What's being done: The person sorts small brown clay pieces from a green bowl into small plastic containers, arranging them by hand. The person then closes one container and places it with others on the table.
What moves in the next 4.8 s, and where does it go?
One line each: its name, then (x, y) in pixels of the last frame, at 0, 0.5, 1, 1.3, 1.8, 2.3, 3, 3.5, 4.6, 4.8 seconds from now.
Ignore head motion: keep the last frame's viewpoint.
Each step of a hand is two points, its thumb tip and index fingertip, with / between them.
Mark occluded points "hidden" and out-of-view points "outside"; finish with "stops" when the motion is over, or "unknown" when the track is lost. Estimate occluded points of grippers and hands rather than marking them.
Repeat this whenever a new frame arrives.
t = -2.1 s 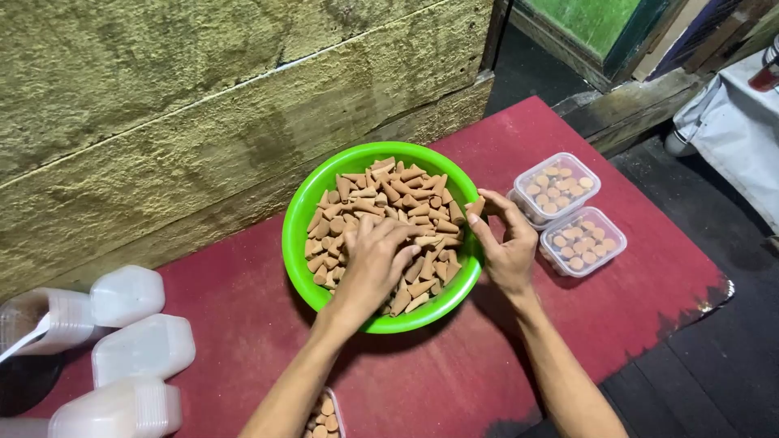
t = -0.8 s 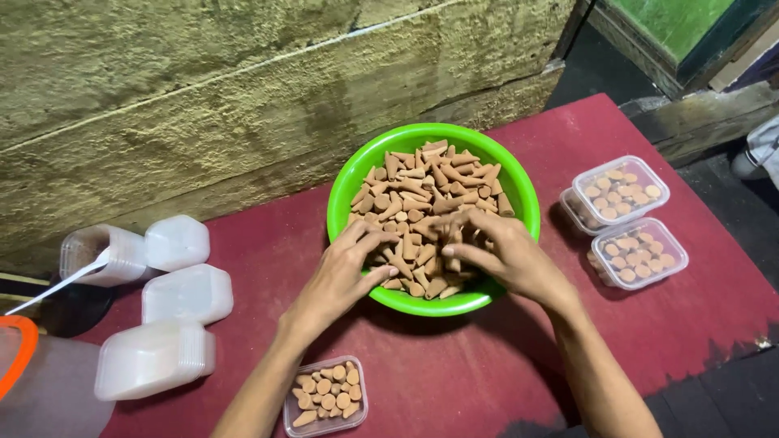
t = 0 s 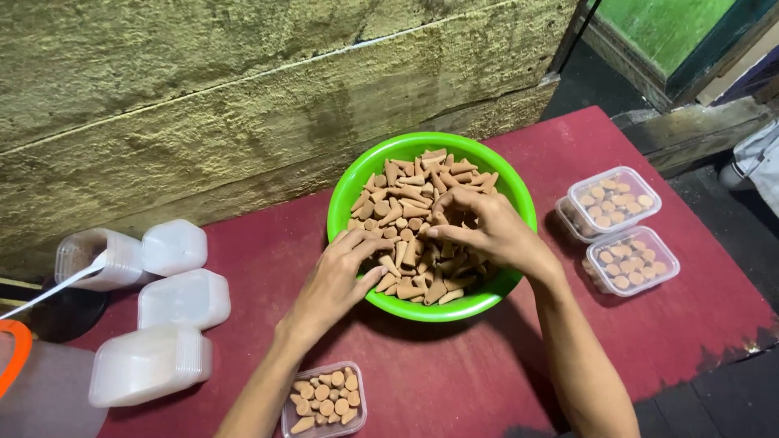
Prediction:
small brown clay cone: hidden (473, 216) (475, 215) (478, 214) (474, 213) (478, 215) (476, 212) (472, 207) (460, 246) (461, 252)
left hand: (384, 270)/(392, 249) (399, 257)/(407, 235) (418, 242)/(415, 230) (389, 237)/(395, 212) (385, 258)/(395, 223) (389, 250)/(396, 226) (384, 228)/(385, 214) (374, 244)/(382, 230) (382, 262)/(385, 243) (385, 254)/(393, 244)
right hand: (430, 232)/(436, 217) (464, 225)/(470, 197) (468, 218)/(475, 204) (469, 218)/(479, 202) (469, 217)/(471, 195) (470, 218)/(472, 197) (470, 218)/(472, 194) (478, 213)/(483, 196) (467, 254)/(476, 234) (464, 253)/(466, 241)

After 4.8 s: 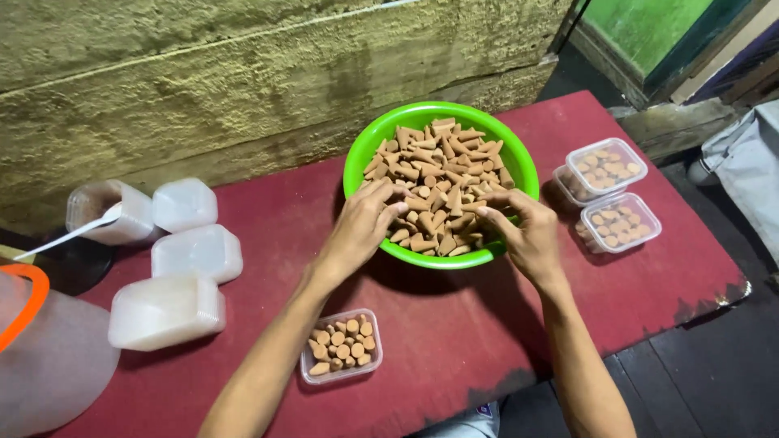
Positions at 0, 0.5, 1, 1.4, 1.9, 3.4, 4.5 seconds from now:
small brown clay cone: (475, 207) (390, 338) (339, 363) (336, 360) (351, 360) (335, 343) hidden
small brown clay cone: (399, 201) (319, 340) (314, 362) (322, 367) (338, 352) hidden hidden
left hand: (404, 208)/(411, 199) (311, 348)/(314, 332) (315, 379)/(318, 369) (313, 373)/(322, 366) (338, 366)/(333, 362) (324, 367)/(327, 349) (335, 404)/(326, 371)
right hand: (478, 208)/(480, 197) (397, 343)/(388, 325) (347, 377)/(336, 354) (341, 377)/(339, 361) (350, 367)/(349, 358) (348, 352)/(336, 335) (343, 353)/(347, 341)

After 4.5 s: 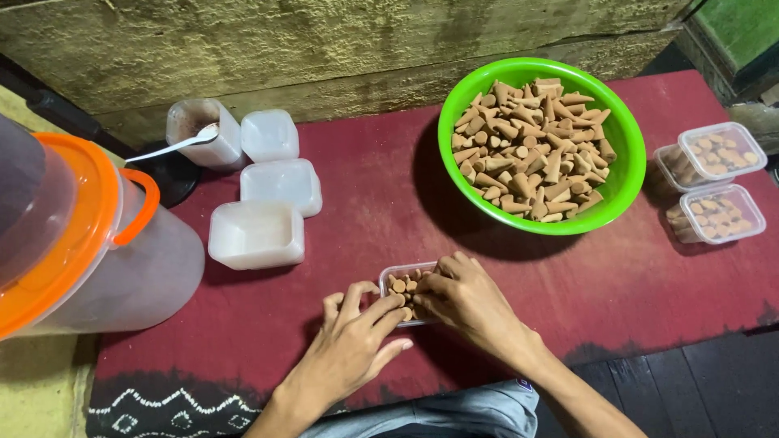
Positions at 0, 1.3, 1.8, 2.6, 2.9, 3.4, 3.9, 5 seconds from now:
left hand: (409, 344)/(404, 312) (407, 346)/(410, 297) (408, 338)/(407, 303) (403, 341)/(405, 314) (393, 328)/(399, 302) (389, 312)/(387, 291) (385, 283)/(387, 281) (481, 165)/(485, 154)
right hand: (417, 299)/(421, 288) (410, 292)/(407, 284) (408, 290)/(407, 281) (416, 312)/(418, 295) (418, 308)/(432, 305) (428, 317)/(428, 302) (482, 264)/(477, 259) (549, 136)/(548, 135)

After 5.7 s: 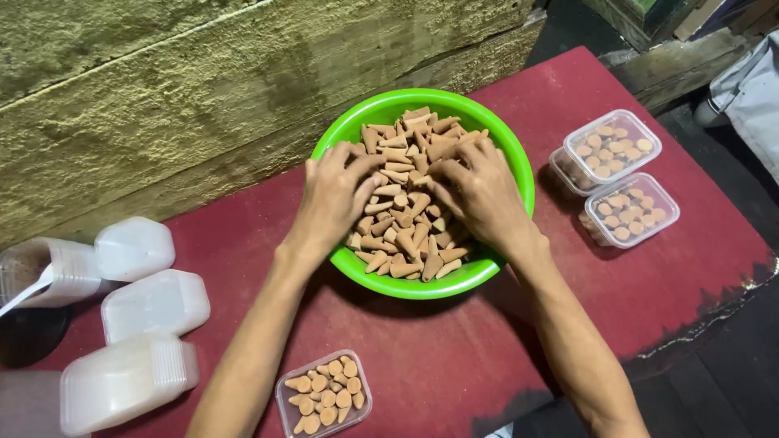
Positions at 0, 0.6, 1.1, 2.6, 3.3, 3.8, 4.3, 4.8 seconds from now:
left hand: (375, 182)/(383, 166) (356, 183)/(369, 171) (376, 195)/(375, 176) (372, 202)/(385, 181) (366, 222)/(361, 214) (377, 227)/(367, 213) (325, 211)/(340, 172) (338, 225)/(368, 185)
right hand: (428, 184)/(432, 173) (413, 178)/(410, 168) (430, 178)/(427, 162) (409, 242)/(406, 210) (399, 222)/(406, 202) (415, 220)/(402, 209) (388, 209)/(396, 197) (444, 189)/(446, 166)

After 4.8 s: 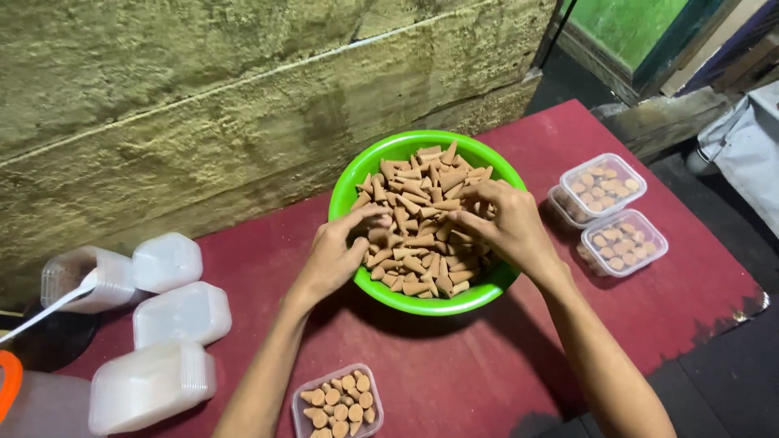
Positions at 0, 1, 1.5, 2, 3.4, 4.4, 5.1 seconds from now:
small brown clay cone: (448, 206) (467, 203) (470, 203) (471, 204) (472, 205) (473, 205) (478, 208)
left hand: (358, 243)/(387, 209) (375, 232)/(395, 215) (381, 233)/(392, 221) (369, 215)/(375, 199) (386, 227)/(414, 211) (424, 212)/(419, 206) (407, 233)/(398, 216)
right hand: (453, 215)/(455, 194) (473, 213)/(479, 196) (475, 211)/(480, 197) (475, 211)/(480, 198) (478, 210)/(483, 193) (477, 212)/(483, 196) (478, 216)/(487, 202)

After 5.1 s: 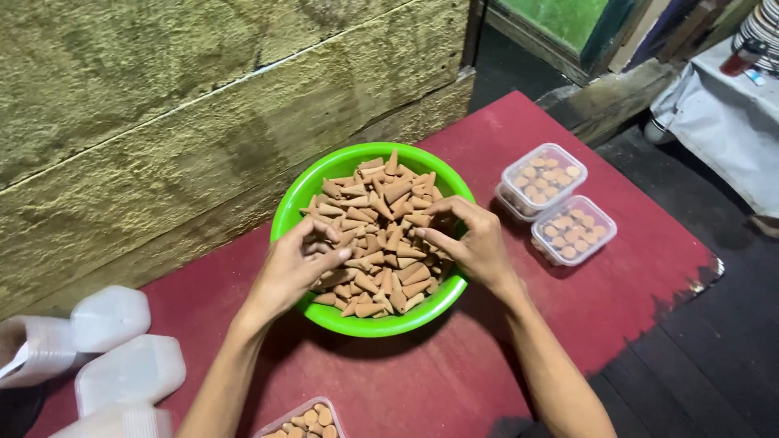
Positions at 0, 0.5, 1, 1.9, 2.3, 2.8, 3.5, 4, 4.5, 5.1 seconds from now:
small brown clay cone: (417, 220) (386, 294) outside outside outside outside outside (336, 436) (336, 437) (342, 434)
small brown clay cone: (338, 242) (270, 352) outside outside outside outside outside hidden hidden hidden
left hand: (349, 257)/(338, 240) (269, 362)/(276, 340) outside outside outside outside outside outside outside outside
right hand: (418, 229)/(426, 214) (395, 309)/(398, 288) outside outside outside outside/(323, 436) outside outside/(338, 431) outside/(332, 428) outside/(337, 424)

